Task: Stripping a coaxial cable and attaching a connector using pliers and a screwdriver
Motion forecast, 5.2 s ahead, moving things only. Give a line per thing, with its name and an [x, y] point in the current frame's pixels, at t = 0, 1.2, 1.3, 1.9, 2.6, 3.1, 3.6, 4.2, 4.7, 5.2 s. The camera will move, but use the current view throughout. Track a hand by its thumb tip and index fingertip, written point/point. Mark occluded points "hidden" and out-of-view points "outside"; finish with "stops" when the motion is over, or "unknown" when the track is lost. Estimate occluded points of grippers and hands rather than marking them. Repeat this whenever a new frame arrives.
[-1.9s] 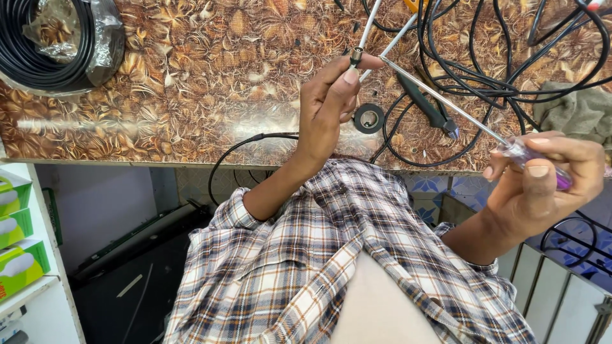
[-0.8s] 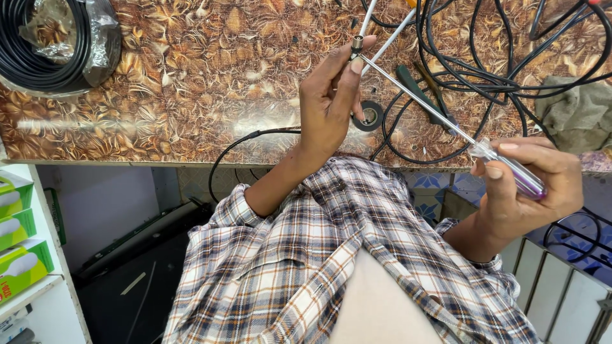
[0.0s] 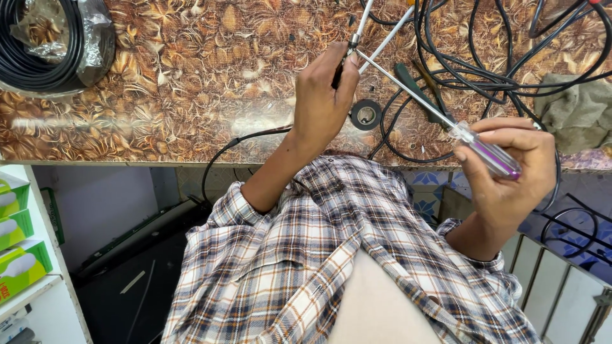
screwdriver with clear purple handle: [438, 115] [439, 92] [437, 89] [436, 91] [441, 94] [450, 98] [445, 94] [436, 100] [439, 100] [427, 115]
black coaxial cable with metal connector: [352, 45] [341, 41] [339, 39] [340, 48] [347, 47] [348, 47] [349, 49] [348, 50] [347, 52] [360, 58]
left hand: [350, 60]/[354, 50] [340, 52]/[345, 53] [338, 52]/[345, 52] [339, 59]/[343, 69] [341, 60]/[346, 70] [345, 61]/[349, 70] [348, 62]/[350, 73] [346, 62]/[349, 74] [344, 64]/[347, 75] [352, 69]/[359, 66]
right hand: [452, 146]/[494, 136] [487, 122]/[503, 110] [484, 120]/[494, 108] [506, 105]/[507, 89] [505, 112]/[510, 96] [492, 131]/[534, 93] [508, 122]/[513, 98] [503, 124]/[495, 109] [490, 126]/[496, 108] [440, 134]/[453, 117]

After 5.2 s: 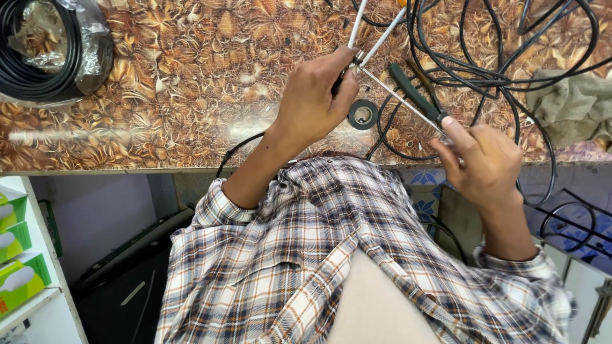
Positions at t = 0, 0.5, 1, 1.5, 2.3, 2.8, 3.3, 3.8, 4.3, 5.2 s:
screwdriver with clear purple handle: [423, 117] [427, 129] [422, 130] [429, 128] [434, 129] [432, 128] [441, 117] [471, 112] [472, 130] [480, 130]
black coaxial cable with metal connector: [358, 60] [366, 67] [363, 57] [367, 66] [373, 75] [371, 72] [363, 68] [367, 76] [369, 86] [370, 88]
left hand: [350, 71]/[356, 68] [357, 81]/[352, 91] [355, 69]/[360, 69] [360, 78]/[358, 88] [366, 85]/[359, 94] [363, 83]/[360, 90] [357, 80]/[363, 89] [368, 91]/[373, 100] [367, 104]/[371, 113] [368, 103]/[371, 113]
right hand: [435, 135]/[447, 118] [448, 155]/[441, 139] [426, 149]/[433, 136] [448, 146]/[443, 132] [458, 138]/[457, 130] [450, 151]/[452, 138] [514, 120]/[503, 123] [534, 136]/[555, 132] [512, 143]/[543, 139] [539, 155]/[569, 129]

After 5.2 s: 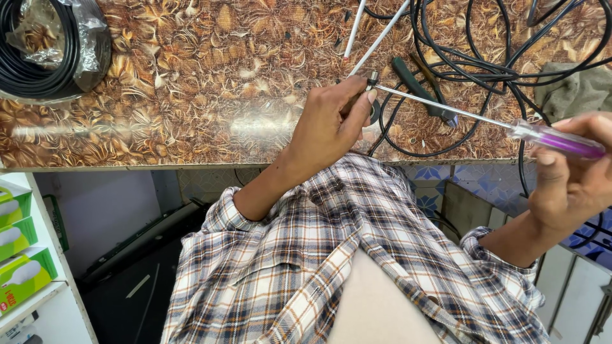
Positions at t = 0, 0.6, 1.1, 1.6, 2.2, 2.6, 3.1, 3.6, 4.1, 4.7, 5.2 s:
screwdriver with clear purple handle: [490, 120] [487, 118] [488, 116] [454, 118] [449, 137] [442, 141] [443, 142] [439, 139] [441, 138] [446, 136] [450, 139]
black coaxial cable with metal connector: [372, 80] [373, 85] [374, 90] [365, 76] [355, 79] [344, 75] [352, 75] [356, 78] [357, 78] [357, 85] [363, 90]
left hand: [371, 96]/[374, 106] [367, 99]/[372, 99] [368, 105]/[372, 105] [361, 88]/[365, 90] [352, 99]/[384, 72] [334, 79]/[343, 76] [336, 71]/[369, 62] [344, 75]/[371, 74] [343, 76]/[370, 74] [343, 79]/[363, 85] [349, 85]/[367, 88]
right hand: [553, 146]/[586, 116] [541, 139]/[559, 134] [534, 137]/[584, 101] [482, 141]/[501, 120] [477, 165]/[489, 142] [470, 170]/[483, 144] [468, 170]/[482, 145] [467, 167]/[481, 144] [470, 166]/[482, 144] [470, 160]/[488, 135] [464, 166]/[486, 139]

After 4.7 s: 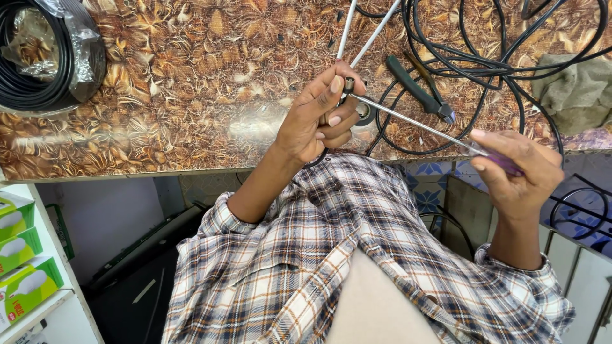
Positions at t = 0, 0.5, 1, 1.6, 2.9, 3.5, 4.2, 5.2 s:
screwdriver with clear purple handle: [440, 135] [444, 138] [438, 133] [389, 109] [373, 91] stops
black coaxial cable with metal connector: [348, 88] [354, 92] [360, 84] [349, 55] [399, 115] [401, 113] [397, 122] [392, 116]
left hand: [334, 83]/[355, 88] [340, 88]/[359, 90] [350, 81]/[369, 80] [338, 85]/[350, 42] [377, 124]/[382, 116] [376, 123]/[392, 109] [377, 125]/[381, 117] [374, 121]/[383, 114]
right hand: [465, 158]/[482, 132] [461, 164]/[481, 136] [472, 148]/[446, 144] [399, 121]/[402, 109] [394, 122]/[387, 111] [396, 116]/[404, 100] [393, 127]/[388, 120] [389, 118]/[382, 116]

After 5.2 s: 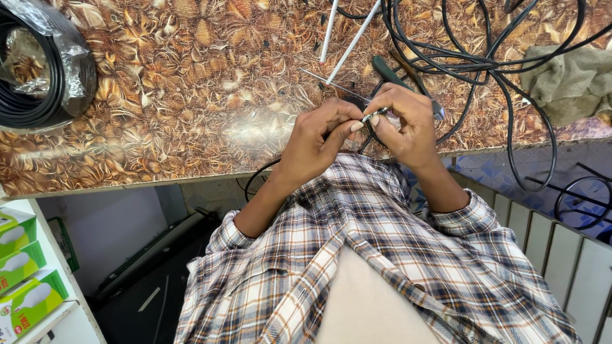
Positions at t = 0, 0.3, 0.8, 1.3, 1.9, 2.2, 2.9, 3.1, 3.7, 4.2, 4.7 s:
black coaxial cable with metal connector: [375, 114] [376, 112] [367, 114] [363, 113] [359, 97] [363, 101] stops
left hand: [357, 120]/[365, 113] [362, 122]/[367, 115] [351, 120]/[355, 113] [355, 120]/[351, 111] [342, 107]/[345, 100] [343, 111]/[349, 104] [355, 117]/[352, 104] [349, 118]/[347, 107] stops
right hand: [372, 116]/[366, 115] [372, 112]/[363, 109] [369, 116]/[361, 109] [369, 118]/[354, 108] [353, 115]/[356, 70] [359, 109]/[362, 73] [367, 109]/[361, 82] [366, 112]/[360, 81] [361, 107]/[360, 82] [361, 111]/[357, 88] [362, 118]/[355, 92]

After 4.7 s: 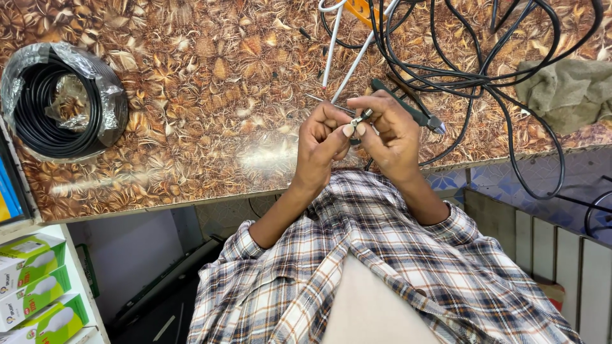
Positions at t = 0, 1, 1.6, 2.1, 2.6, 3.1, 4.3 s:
black coaxial cable with metal connector: [361, 118] [371, 123] [366, 137] [377, 127] [368, 132] [360, 129] [302, 94]
left hand: [348, 130]/[348, 122] [354, 132]/[356, 123] [356, 137]/[344, 122] [367, 131]/[372, 121] [364, 130]/[371, 125] [351, 130]/[350, 126] [292, 104]/[297, 105]
right hand: [361, 131]/[354, 107] [368, 127]/[361, 118] [364, 133]/[358, 128] [382, 126]/[376, 117] [374, 128]/[366, 124] [368, 129]/[359, 121] [420, 134]/[436, 113]

